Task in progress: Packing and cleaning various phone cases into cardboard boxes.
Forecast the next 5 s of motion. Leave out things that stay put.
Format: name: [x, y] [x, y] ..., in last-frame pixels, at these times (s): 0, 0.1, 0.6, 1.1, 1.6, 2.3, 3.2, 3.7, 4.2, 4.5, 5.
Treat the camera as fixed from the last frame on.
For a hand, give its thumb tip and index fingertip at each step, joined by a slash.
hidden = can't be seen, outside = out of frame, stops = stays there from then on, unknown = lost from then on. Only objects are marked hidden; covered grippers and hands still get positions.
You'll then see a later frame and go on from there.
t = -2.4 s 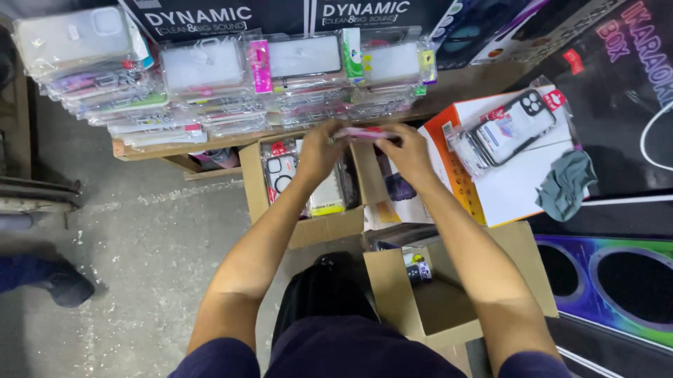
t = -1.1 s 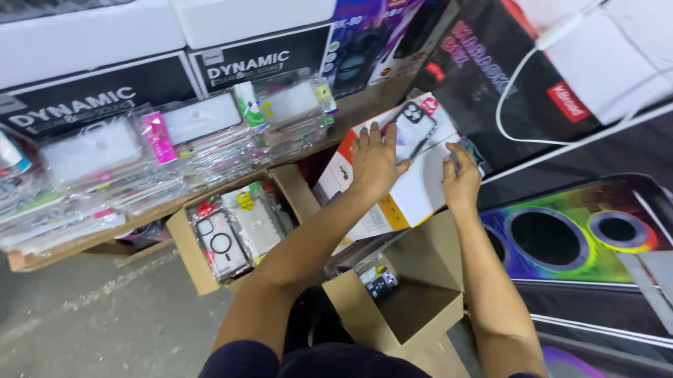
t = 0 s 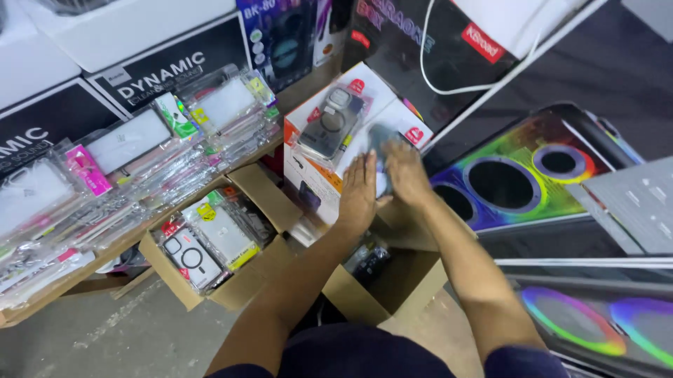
black-rimmed clear phone case with red tag: [387, 168] [387, 164] [388, 162] [393, 160] [389, 156] [378, 164] [336, 153] [207, 193] [145, 220] [144, 224] hidden
gray-green cleaning cloth: [385, 144] [406, 124] [401, 121] [440, 161] [367, 158] [412, 135] [381, 148] stops
left hand: [386, 198]/[370, 150] [390, 197]/[372, 149] [391, 196]/[386, 159] [395, 186]/[385, 165] [360, 165]/[359, 166] [356, 167]/[354, 165] [360, 216]/[350, 181] [197, 205]/[188, 191] [134, 231]/[130, 223] [139, 237]/[131, 227] [223, 159]/[217, 141]
right hand: [391, 163]/[384, 145] [400, 148]/[399, 130] [404, 142]/[397, 126] [447, 176]/[439, 168] [384, 185]/[377, 164] [411, 155]/[404, 145] [357, 140]/[355, 131] [228, 194]/[234, 183] [165, 212]/[166, 201] [163, 222]/[160, 211] [246, 154]/[236, 143]

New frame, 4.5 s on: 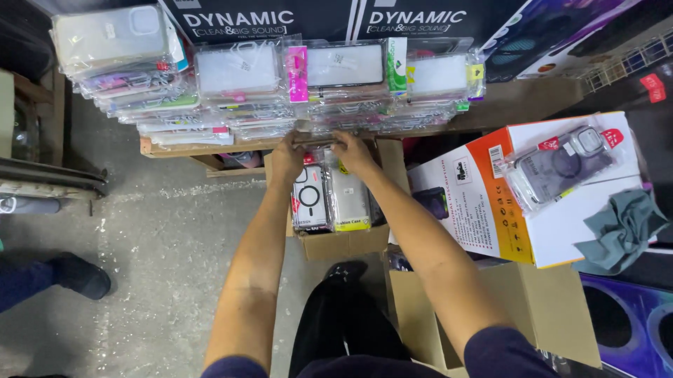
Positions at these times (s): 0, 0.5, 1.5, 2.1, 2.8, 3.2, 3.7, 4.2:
dark gray magnetic-ring phone case with red tag: [564, 165] [564, 165] [617, 230] [611, 224] [585, 227] [600, 230] [588, 212] [561, 210]
gray-green cleaning cloth: [623, 231] [623, 231] [624, 227] [604, 198] [635, 231] [667, 269] [597, 209] [637, 188]
left hand: [301, 147]/[299, 134] [461, 139]/[475, 119] [580, 258]/[639, 208] [584, 251]/[617, 204] [579, 260]/[594, 229] [580, 259]/[603, 237] [563, 219]/[556, 210] [556, 224]/[537, 208]
right hand: [331, 149]/[332, 136] [497, 151]/[496, 134] [612, 238]/[610, 227] [586, 229]/[591, 203] [606, 245]/[620, 230] [645, 278]/[645, 265] [577, 242]/[577, 222] [605, 206]/[619, 187]

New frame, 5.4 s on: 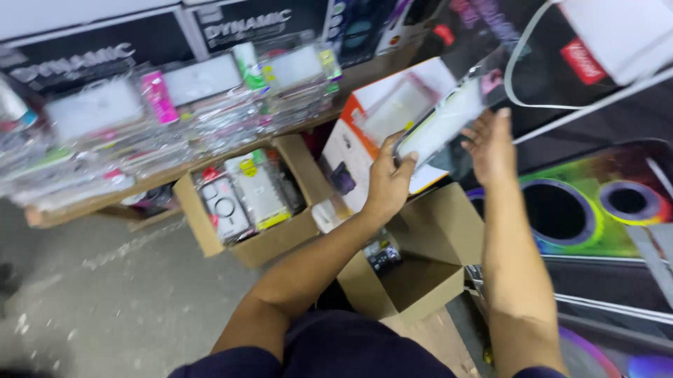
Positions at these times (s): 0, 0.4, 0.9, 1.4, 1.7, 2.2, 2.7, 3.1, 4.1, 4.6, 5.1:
dark gray magnetic-ring phone case with red tag: [444, 121] [337, 123] [222, 141] hidden hidden hidden hidden hidden hidden hidden hidden
clear phone case with yellow label: [397, 108] [397, 108] [397, 108] [397, 108] [397, 108] [398, 98] [440, 134] [445, 128] [440, 150] [418, 150] [422, 151]
gray-green cleaning cloth: hidden [454, 139] [454, 139] [454, 139] [454, 139] [444, 142] [423, 133] [427, 117] [491, 139] [428, 126] [452, 117]
left hand: [417, 154]/[412, 134] [306, 152]/[278, 117] [216, 148]/[211, 139] [220, 136]/[210, 116] [327, 116]/[321, 103] [390, 132]/[382, 86] [414, 175]/[421, 127] [420, 176]/[419, 127] [434, 159]/[431, 149] [398, 142]/[395, 151] [402, 148]/[398, 147]
right hand: [501, 111]/[482, 114] [366, 115]/[370, 110] [241, 139]/[234, 125] [256, 131]/[255, 117] [391, 112]/[387, 94] [441, 146]/[443, 138] [415, 166]/[407, 154] [418, 149]/[418, 128] [499, 155]/[495, 140] [421, 153]/[417, 130] [455, 130]/[450, 119]

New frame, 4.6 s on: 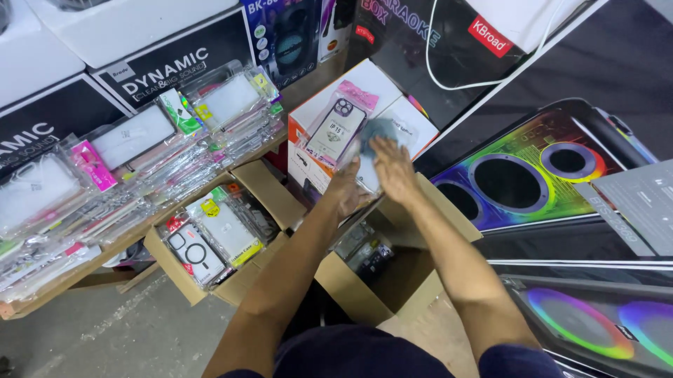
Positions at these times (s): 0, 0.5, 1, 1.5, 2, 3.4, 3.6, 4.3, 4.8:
clear phone case with yellow label: [381, 155] [374, 159] [309, 163] [212, 194] [171, 188] hidden hidden hidden hidden
purple-rimmed phone case in pink-topped wrapper: [335, 129] [335, 129] [335, 129] [335, 129] [335, 129] [357, 130] [349, 139] [359, 140] [362, 130]
gray-green cleaning cloth: [377, 134] [402, 117] [405, 137] [405, 137] [405, 137] [332, 125] [347, 106] [402, 129] [411, 122]
left hand: [354, 155]/[356, 164] [356, 164]/[354, 161] [338, 213]/[319, 186] [224, 196]/[184, 179] [169, 200]/[161, 189] [343, 163]/[331, 115] [350, 165]/[333, 119] [356, 182]/[350, 143] [340, 137]/[334, 128]
right hand: [378, 162]/[368, 140] [408, 129]/[400, 120] [332, 161]/[329, 156] [242, 196]/[240, 190] [204, 185]/[206, 175] [346, 155]/[336, 147] [353, 131]/[349, 114] [401, 143]/[400, 134] [414, 125]/[412, 119]

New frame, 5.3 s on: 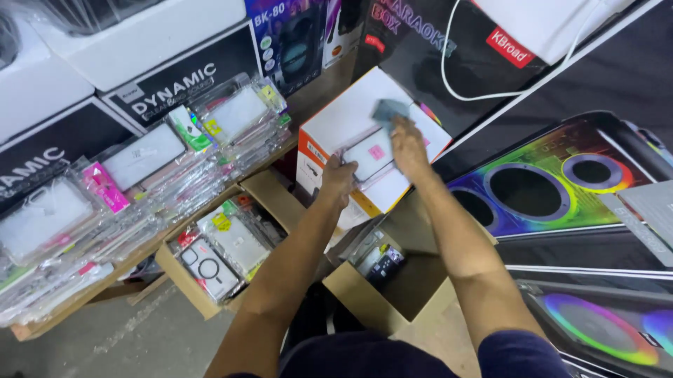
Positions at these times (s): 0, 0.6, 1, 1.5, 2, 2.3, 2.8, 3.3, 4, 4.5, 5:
purple-rimmed phone case in pink-topped wrapper: [373, 153] [361, 127] [319, 172] [208, 196] [190, 205] hidden hidden hidden hidden hidden hidden
gray-green cleaning cloth: [390, 112] [427, 118] [408, 137] stops
navy phone case in purple-topped wrapper: [383, 264] [383, 264] [383, 264] [383, 264] [383, 264] [383, 264] [383, 264] [383, 264] [358, 265] [353, 271] hidden
left hand: [355, 161]/[347, 155] [343, 175]/[342, 156] [330, 236]/[312, 209] [194, 216]/[185, 210] [174, 222]/[152, 214] [251, 235]/[248, 226] [369, 274]/[378, 267] [376, 260]/[385, 248] [360, 245]/[368, 240] [360, 244]/[365, 237] [365, 241]/[369, 235]
right hand: [395, 133]/[390, 121] [410, 122]/[407, 114] [331, 162]/[330, 157] [221, 202]/[222, 193] [215, 204]/[212, 187] [284, 249]/[281, 239] [403, 288]/[401, 282] [390, 267]/[392, 261] [366, 255]/[372, 249] [355, 259]/[355, 252] [352, 238]/[352, 235]

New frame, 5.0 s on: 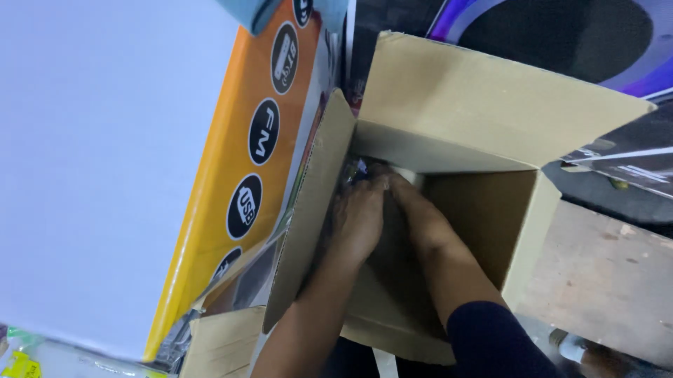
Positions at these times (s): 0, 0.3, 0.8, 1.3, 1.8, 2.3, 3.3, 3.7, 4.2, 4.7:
gray-green cleaning cloth: [256, 13] [256, 13] [256, 13] [256, 13] [256, 13] [256, 13] outside [463, 34] [548, 48] outside
navy phone case in purple-topped wrapper: hidden hidden hidden [428, 228] [316, 373] [60, 69] outside [249, 105] [244, 84] [243, 165]
stack of cream and clear wrapped phone cases: [355, 184] [360, 189] [383, 247] outside hidden outside outside stops
left hand: [375, 202]/[382, 184] [386, 200]/[391, 180] [382, 189]/[382, 166] [401, 246]/[371, 183] outside/[256, 203] [91, 96]/[42, 54] outside [211, 97]/[202, 39] [336, 189]/[208, 78] [356, 208]/[168, 125]
right hand: [374, 175]/[374, 169] [367, 176]/[368, 166] [372, 186]/[376, 170] [440, 236]/[447, 191] [322, 327]/[332, 232] outside outside outside [586, 32]/outside [307, 34]/outside

